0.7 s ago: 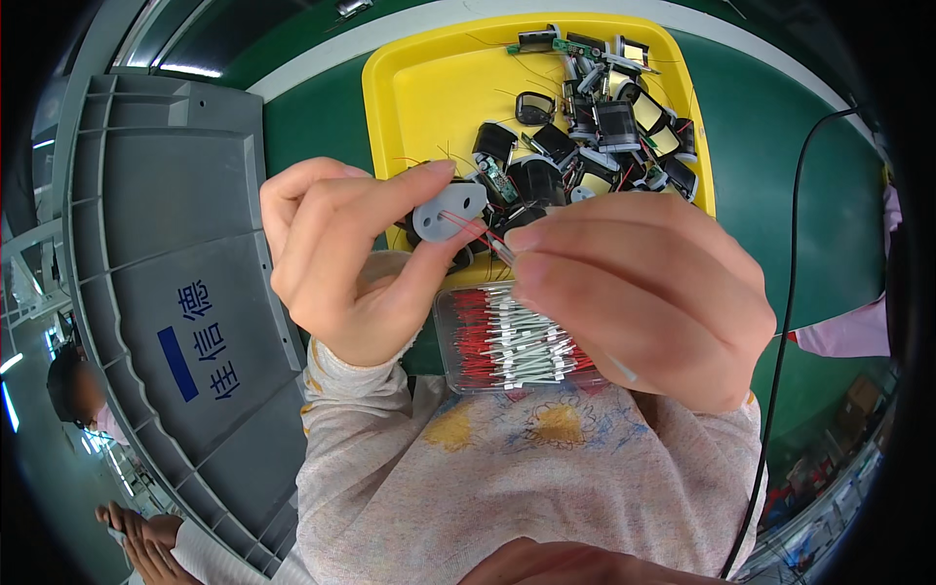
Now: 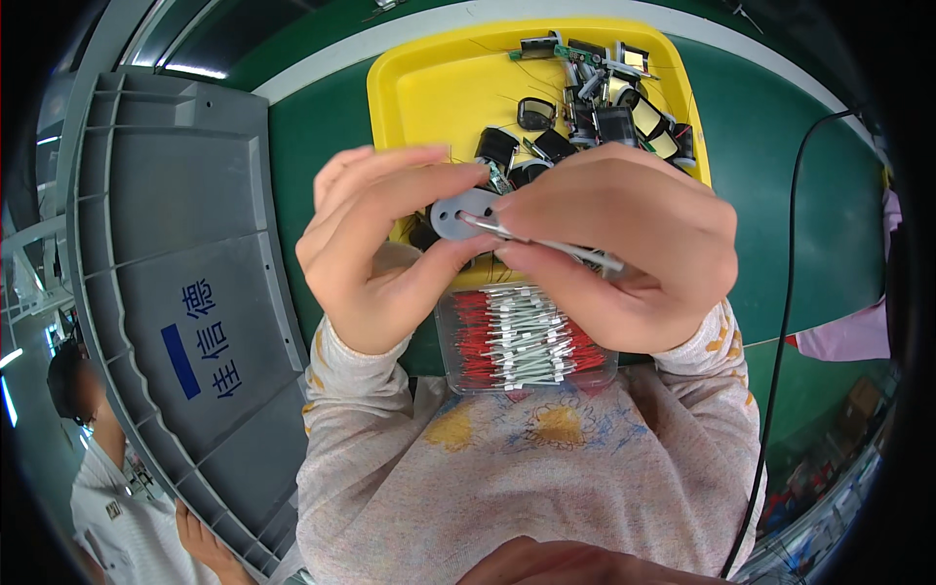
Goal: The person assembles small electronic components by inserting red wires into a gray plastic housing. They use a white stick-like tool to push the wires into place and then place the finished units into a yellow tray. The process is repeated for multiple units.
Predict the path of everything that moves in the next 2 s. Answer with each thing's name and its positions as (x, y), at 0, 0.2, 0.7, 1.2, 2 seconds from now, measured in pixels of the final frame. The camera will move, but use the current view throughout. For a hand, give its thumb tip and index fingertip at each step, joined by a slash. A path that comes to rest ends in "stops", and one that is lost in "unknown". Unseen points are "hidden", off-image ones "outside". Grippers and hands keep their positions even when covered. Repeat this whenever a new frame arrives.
black cylindrical unit with gray plastic cap: (464, 215) (487, 212) (465, 234) (485, 271) (462, 185)
white stick component with red wires: (548, 244) (512, 211) (517, 219) (514, 265) (552, 145)
left hand: (479, 228)/(462, 167) (486, 234)/(483, 158) (499, 253)/(461, 193) (502, 291)/(474, 225) (494, 190)/(473, 136)
right hand: (531, 239)/(528, 213) (551, 220)/(548, 198) (550, 225)/(546, 203) (557, 270)/(527, 245) (515, 173)/(513, 138)

